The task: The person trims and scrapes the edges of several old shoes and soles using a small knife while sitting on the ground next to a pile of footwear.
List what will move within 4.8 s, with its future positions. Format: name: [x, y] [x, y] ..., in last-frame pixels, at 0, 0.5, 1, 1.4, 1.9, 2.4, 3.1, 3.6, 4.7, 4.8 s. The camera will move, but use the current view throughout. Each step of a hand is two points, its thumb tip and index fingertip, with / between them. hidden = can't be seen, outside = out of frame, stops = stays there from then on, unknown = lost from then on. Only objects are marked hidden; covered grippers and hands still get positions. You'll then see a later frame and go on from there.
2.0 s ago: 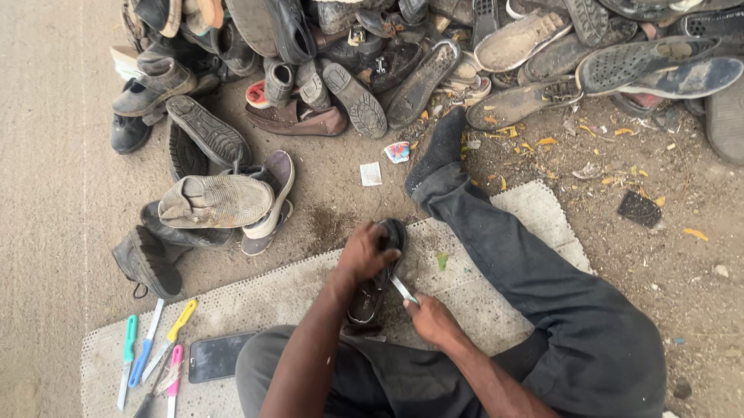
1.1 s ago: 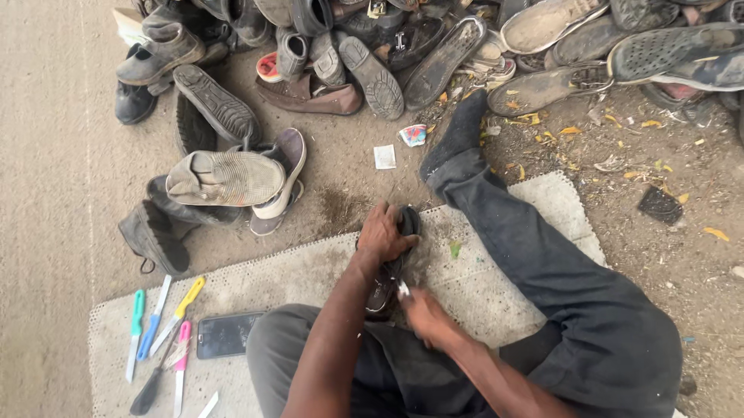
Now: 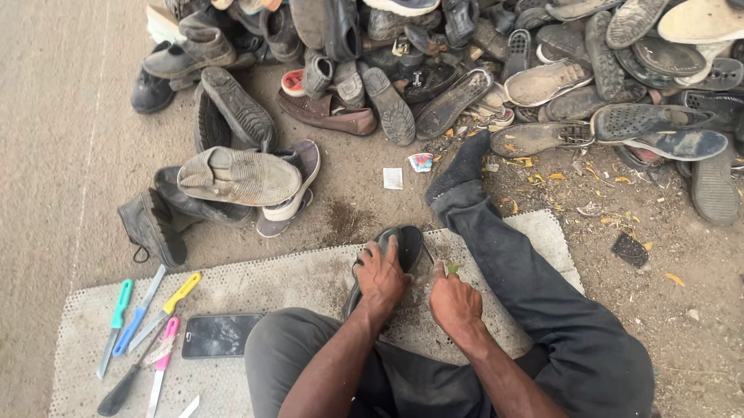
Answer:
small knife with teal handle: [434, 261] [435, 247] [443, 254] [441, 249] [430, 245] [431, 260] [441, 258] [430, 274] [426, 284] [422, 285]
black shoe sole: [389, 269] [388, 270] [389, 269] [389, 267] [388, 266] [386, 266] [394, 267] [391, 264] [403, 259] [404, 260]
black shoe upper: [382, 266] [383, 266] [384, 265] [384, 263] [383, 264] [382, 264] [385, 256] [387, 255] [332, 230] [372, 222]
left hand: [411, 280]/[390, 236] [412, 280]/[392, 235] [413, 280]/[395, 236] [414, 279]/[393, 234] [412, 276]/[393, 233] [416, 259]/[388, 237] [392, 243]/[389, 247] [419, 254]/[384, 247] [344, 231]/[334, 225] [376, 226]/[358, 217]
right hand: [444, 286]/[443, 260] [447, 260]/[448, 265] [451, 263]/[446, 249] [451, 264]/[448, 247] [442, 262]/[440, 258] [436, 268]/[430, 256] [445, 270]/[446, 253] [432, 280]/[426, 264] [433, 302]/[432, 289] [428, 300]/[425, 291]

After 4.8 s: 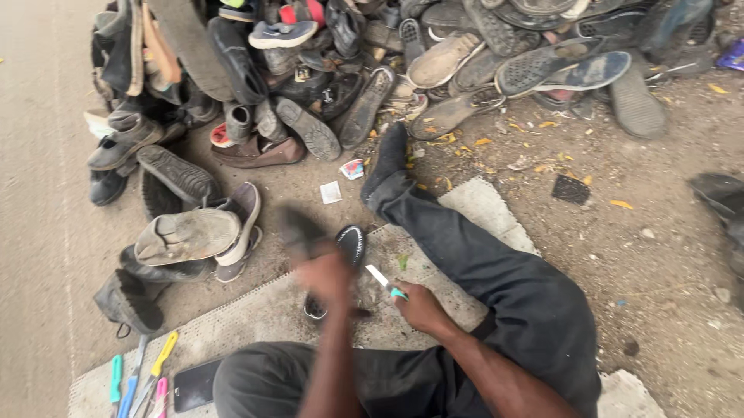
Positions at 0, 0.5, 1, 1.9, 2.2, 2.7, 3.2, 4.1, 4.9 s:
small knife with teal handle: [388, 284] [408, 256] [421, 262] [419, 284] [392, 312] [385, 296] [392, 282] [387, 283] [381, 284]
black shoe sole: [341, 265] [341, 265] [366, 295] hidden hidden hidden hidden hidden hidden
purple sneaker with white sole: [242, 221] [242, 221] [242, 221] [242, 221] [236, 213] [293, 234] [337, 245] [328, 253] [324, 255]
left hand: [310, 244]/[295, 241] [384, 267]/[350, 237] [353, 325]/[353, 280] [236, 242]/[242, 246] [231, 238]/[237, 242] [298, 254]/[306, 257] [326, 273]/[338, 280] [337, 283]/[325, 266] [317, 272]/[315, 263]
right hand: [396, 297]/[395, 290] [405, 277]/[412, 281] [402, 269]/[404, 269] [417, 289]/[414, 296] [388, 324]/[403, 331] [380, 305]/[394, 313] [385, 292]/[396, 302] stops

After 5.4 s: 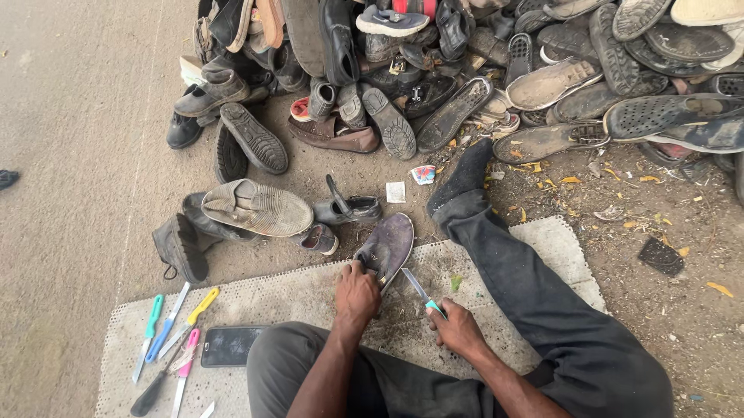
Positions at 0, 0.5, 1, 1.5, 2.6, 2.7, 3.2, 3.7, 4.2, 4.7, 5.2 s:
small knife with teal handle: [424, 296] [425, 303] [421, 301] [438, 295] [395, 261] [396, 261] [409, 280] [412, 290] [414, 292] [411, 305] [410, 308]
purple sneaker with white sole: [384, 253] [384, 256] [379, 256] [381, 244] [392, 236] [394, 238] stops
left hand: [373, 276]/[370, 284] [371, 280]/[371, 275] [385, 285]/[376, 276] [373, 278]/[378, 268] [389, 274]/[392, 264] [391, 273]/[392, 264] [394, 273]/[396, 268] [396, 269]/[397, 266] [399, 267]/[399, 267] stops
right hand: [430, 310]/[434, 320] [425, 311]/[436, 319] [426, 309]/[431, 317] [439, 307]/[442, 315] [405, 272]/[412, 275] [408, 274]/[414, 276] [414, 289]/[421, 290] [414, 301]/[418, 298] [415, 302]/[415, 307] [409, 311]/[407, 318] [408, 320]/[402, 325]

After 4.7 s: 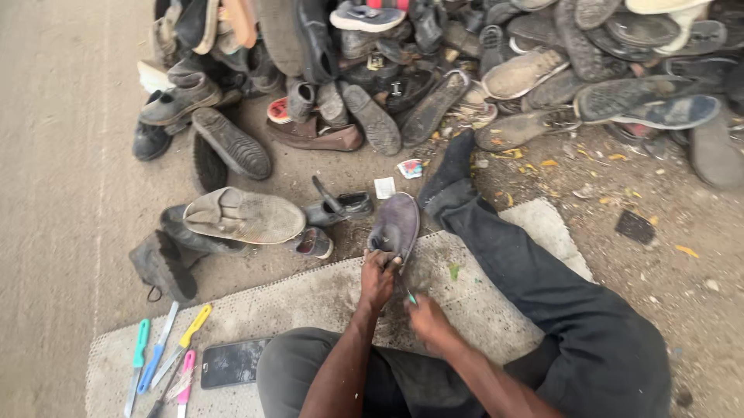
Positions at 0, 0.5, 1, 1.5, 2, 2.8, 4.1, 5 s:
small knife with teal handle: [409, 294] [410, 297] [420, 295] [422, 299] [425, 302] [423, 297] [425, 279] [414, 299]
purple sneaker with white sole: [393, 235] [390, 234] [391, 250] [389, 247] [386, 239] [386, 240] [379, 281] [389, 277]
left hand: [399, 259]/[397, 259] [396, 256]/[399, 254] [417, 280]/[418, 276] [423, 270]/[421, 268] [419, 254]/[414, 258] [415, 274]/[410, 261] [410, 259]/[410, 263] [406, 270]/[399, 262]
right hand: [408, 300]/[406, 307] [410, 309]/[403, 314] [419, 302]/[415, 310] [418, 305]/[420, 321] [423, 312]/[421, 322] [420, 300]/[424, 305] [421, 290]/[421, 300] [410, 307]/[413, 316]

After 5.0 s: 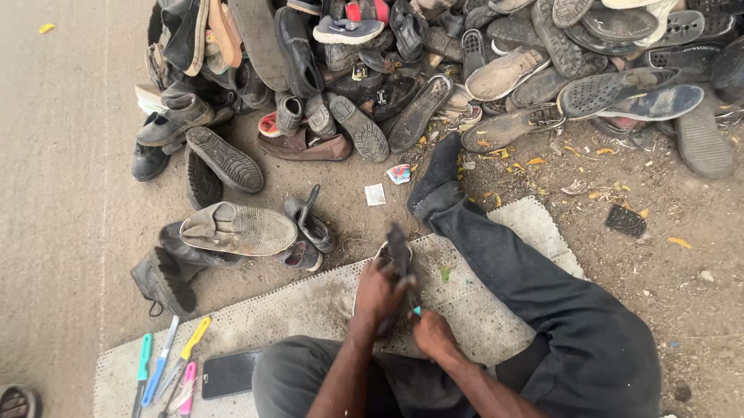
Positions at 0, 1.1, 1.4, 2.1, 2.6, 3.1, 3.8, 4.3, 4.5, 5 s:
small knife with teal handle: [415, 305] [401, 296] [398, 325] [402, 311] [409, 306] [413, 312] [403, 297] [403, 307] [407, 332] [409, 335]
purple sneaker with white sole: [388, 284] [381, 280] [378, 280] [377, 277] [377, 277] [375, 277] [376, 275] stops
left hand: [405, 277]/[398, 269] [395, 272]/[390, 272] [387, 265]/[385, 264] [380, 262]/[380, 267] [366, 256]/[370, 259] [393, 273]/[384, 280] [385, 273]/[378, 285] [385, 270]/[377, 283] [382, 267]/[376, 280] [378, 259]/[376, 275]
right hand: [411, 313]/[415, 322] [400, 296]/[404, 301] [398, 324]/[402, 327] [400, 312]/[401, 325] [408, 313]/[414, 320] [413, 315]/[419, 311] [404, 302]/[411, 304] [403, 312]/[407, 315] [409, 338]/[412, 342] [411, 345]/[413, 355]

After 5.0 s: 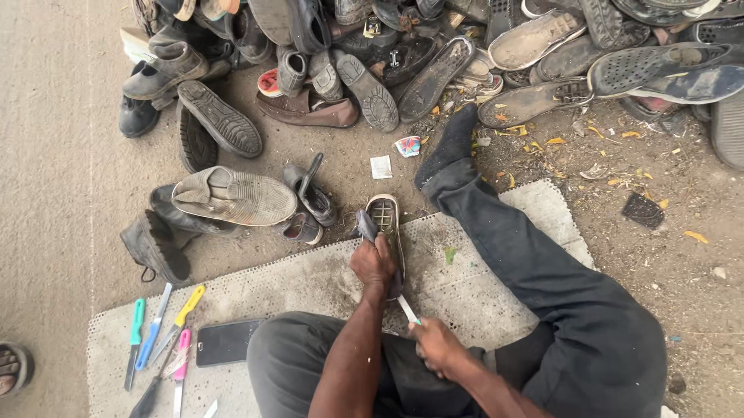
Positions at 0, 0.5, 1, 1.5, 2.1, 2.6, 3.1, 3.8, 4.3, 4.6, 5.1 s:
small knife with teal handle: [410, 313] [417, 299] [412, 293] [408, 305] [415, 296] [402, 300] [407, 285] [433, 275] [439, 292] [435, 282] [424, 265]
purple sneaker with white sole: [382, 247] [378, 247] [380, 246] [381, 242] [379, 241] [378, 238] [374, 231] [367, 274] [374, 270] stops
left hand: [382, 235]/[378, 251] [379, 242]/[346, 232] [407, 253]/[399, 253] [410, 242]/[395, 251] [405, 241]/[392, 252] [403, 235]/[392, 248] [396, 219]/[391, 237] [412, 264]/[405, 259] [410, 253]/[408, 249] [412, 255]/[411, 249] [402, 240]/[397, 239]
right hand: [412, 323]/[413, 333] [422, 306]/[429, 307] [415, 299]/[419, 311] [412, 316]/[413, 330] [414, 304]/[415, 319] [398, 306]/[399, 322] [402, 295]/[402, 307] [431, 281]/[437, 291] [437, 295]/[442, 305] [430, 289]/[436, 303] [421, 271]/[426, 277]

